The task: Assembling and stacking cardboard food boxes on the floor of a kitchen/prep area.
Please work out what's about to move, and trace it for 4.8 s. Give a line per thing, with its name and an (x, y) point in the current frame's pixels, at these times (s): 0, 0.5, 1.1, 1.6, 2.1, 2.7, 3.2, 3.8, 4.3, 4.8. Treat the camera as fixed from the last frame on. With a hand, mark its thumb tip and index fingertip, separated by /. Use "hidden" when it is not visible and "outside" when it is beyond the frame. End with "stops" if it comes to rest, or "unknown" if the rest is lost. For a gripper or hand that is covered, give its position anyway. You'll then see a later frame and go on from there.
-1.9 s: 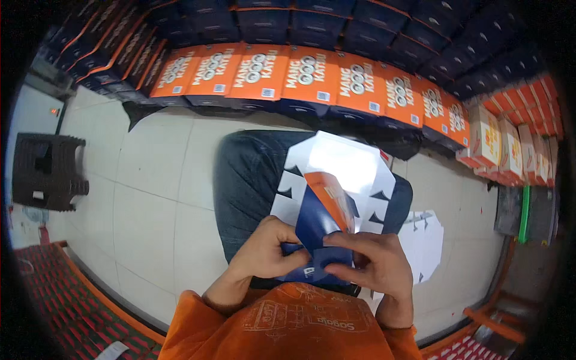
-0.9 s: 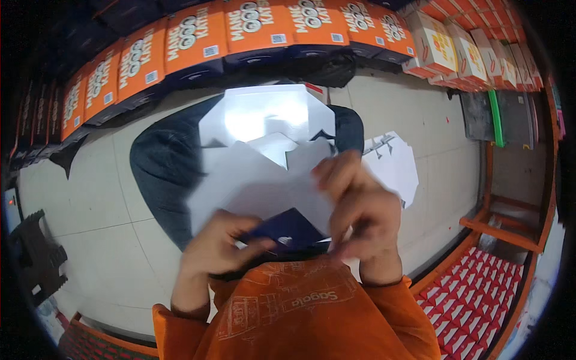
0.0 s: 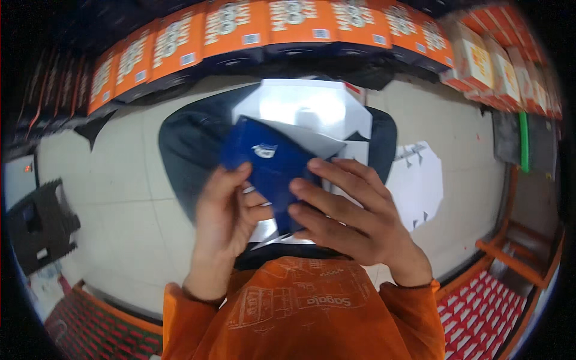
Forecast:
orange and navy cardboard food box: (279, 171) (271, 191) (288, 182) (268, 202) (267, 209) (150, 91) (92, 75) stops
orange and navy cardboard food box: (304, 117) (304, 117) (304, 117) (304, 117) (304, 117) (304, 117) (283, 172) (369, 145) (381, 140) (281, 185)
left hand: (237, 169)/(252, 158) (279, 187)/(284, 167) (274, 217)/(290, 180) (245, 232)/(271, 154) (222, 244)/(274, 160) (139, 155)/(142, 140) (363, 191)/(356, 171) (330, 204)/(321, 176) (368, 226)/(373, 191) (287, 238)/(275, 240)
right hand: (307, 239)/(314, 223) (312, 207)/(313, 177) (325, 217)/(325, 150) (311, 185)/(320, 141) (295, 214)/(295, 167) (184, 107)/(191, 77) (128, 58)/(153, 39) (342, 266)/(359, 241) (370, 230)/(386, 212) (323, 236)/(339, 203)

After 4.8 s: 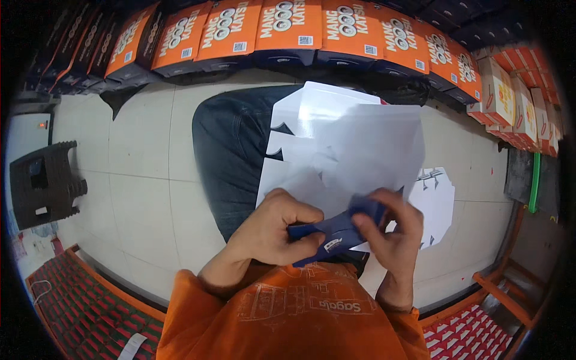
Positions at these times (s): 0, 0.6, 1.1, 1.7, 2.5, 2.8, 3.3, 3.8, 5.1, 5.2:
orange and navy cardboard food box: (347, 175) (325, 183) (322, 173) (302, 191) (324, 152) (321, 166) (316, 204) (317, 177) (306, 177) (306, 176)
left hand: (314, 235)/(301, 235) (314, 235)/(313, 223) (304, 204)/(307, 190) (293, 186)/(290, 163) (322, 165)/(322, 144) (314, 196)/(321, 181) (289, 209)/(304, 150) (304, 241)/(305, 134) (242, 179)/(259, 163) (241, 179)/(257, 163)
right hand: (347, 238)/(366, 209) (347, 257)/(365, 229) (318, 250)/(326, 225) (318, 243)/(330, 203) (361, 196)/(358, 172) (346, 210)/(342, 149) (415, 173)/(379, 156) (333, 234)/(337, 178) (321, 205)/(338, 161) (317, 207)/(338, 156)

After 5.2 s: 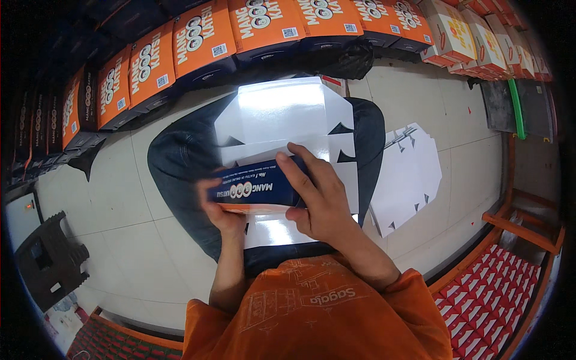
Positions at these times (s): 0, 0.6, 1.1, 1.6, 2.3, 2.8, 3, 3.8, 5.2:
orange and navy cardboard food box: (256, 187) (258, 192) (104, 80) (99, 86) stops
orange and navy cardboard food box: (284, 144) (284, 144) (284, 144) (293, 161) (278, 142) (303, 180) (304, 171) (264, 186) (244, 201)
left hand: (204, 206)/(217, 184) (187, 187)/(211, 174) (168, 191)/(161, 183) (350, 197)/(347, 173) (350, 220)/(346, 191) (263, 226)/(255, 235) (266, 245)/(258, 239) (291, 239)/(294, 228) (181, 202)/(187, 175)
right hand: (278, 213)/(279, 158) (283, 221)/(285, 166) (132, 75)/(154, 65) (255, 38)/(257, 43) (359, 215)/(373, 206) (314, 214)/(325, 184) (333, 243)/(321, 171) (311, 246)/(314, 223) (307, 175)/(303, 142)

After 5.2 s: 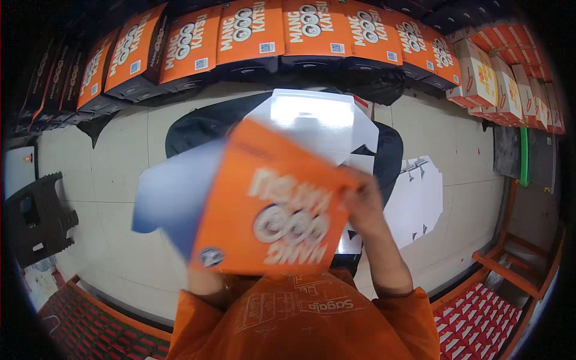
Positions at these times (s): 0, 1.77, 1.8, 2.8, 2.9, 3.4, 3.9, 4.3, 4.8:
orange and navy cardboard food box: (261, 202) (183, 31) stops
orange and navy cardboard food box: (315, 121) (332, 157) (336, 157) (307, 199) (305, 205) (298, 205) (301, 197) (286, 210) (293, 181)
left hand: (197, 191)/(203, 165) (342, 199)/(347, 187) (348, 202)/(351, 186) (282, 237)/(274, 242) (275, 238)/(269, 241) (303, 259)/(307, 241) (300, 242)/(308, 239) (272, 200)/(277, 171) (297, 186)/(291, 159)
right hand: (333, 189)/(331, 156) (366, 263)/(378, 250) (366, 259)/(380, 247) (329, 221)/(341, 196) (318, 232)/(328, 203) (320, 256)/(327, 201) (326, 256)/(318, 233) (310, 264)/(325, 229) (333, 212)/(326, 177)

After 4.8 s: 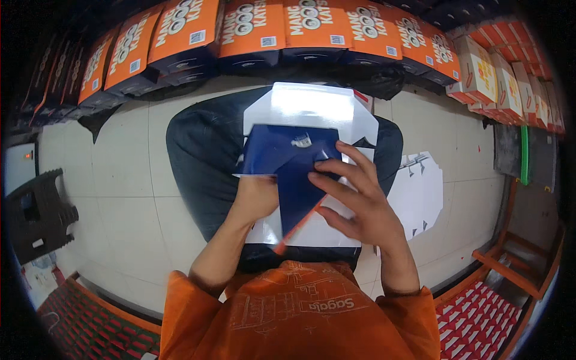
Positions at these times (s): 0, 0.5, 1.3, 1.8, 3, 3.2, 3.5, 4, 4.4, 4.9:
orange and navy cardboard food box: (292, 171) (281, 178) (257, 197) (257, 7) (257, 18) stops
orange and navy cardboard food box: (311, 112) (311, 112) (311, 112) (299, 164) (399, 192) (319, 192) (340, 178) (329, 192) (308, 187) (298, 213)
left hand: (297, 177)/(291, 150) (228, 225)/(233, 161) (221, 160)/(286, 141) (359, 202)/(352, 174) (341, 243)/(339, 239) (284, 228)/(279, 235) (281, 256)/(282, 239) (313, 235)/(311, 229) (312, 231)/(317, 229) (292, 206)/(296, 185)
right hand: (332, 203)/(325, 166) (343, 180)/(344, 152) (303, 196)/(316, 153) (293, 9)/(308, 15) (397, 208)/(404, 193) (329, 222)/(336, 194) (354, 233)/(369, 172) (352, 255)/(366, 243) (338, 256)/(347, 228) (328, 241)/(332, 211)

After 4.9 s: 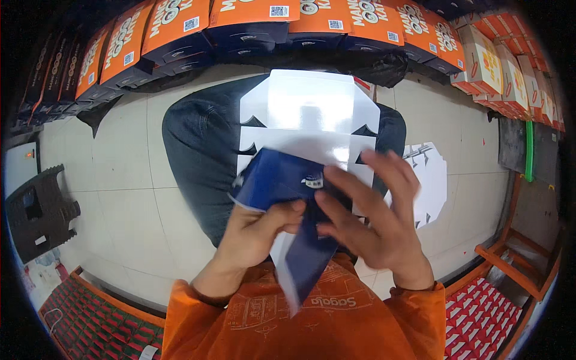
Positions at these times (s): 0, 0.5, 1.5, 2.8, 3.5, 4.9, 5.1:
orange and navy cardboard food box: (292, 202) (295, 173) (301, 202) outside (333, 18) stops
orange and navy cardboard food box: (308, 130) (308, 130) (308, 130) (308, 130) (313, 159) (315, 185) (286, 196)
left hand: (287, 195)/(291, 173) (305, 193)/(308, 166) (282, 245)/(291, 148) (181, 54)/(144, 24) (369, 194)/(357, 148) (273, 218)/(261, 227) (266, 225)/(248, 229)
right hand: (325, 233)/(329, 201) (330, 201)/(321, 151) (361, 232)/(313, 180) outside (392, 6)/(375, 12) (323, 217)/(332, 189) (313, 235)/(319, 196)

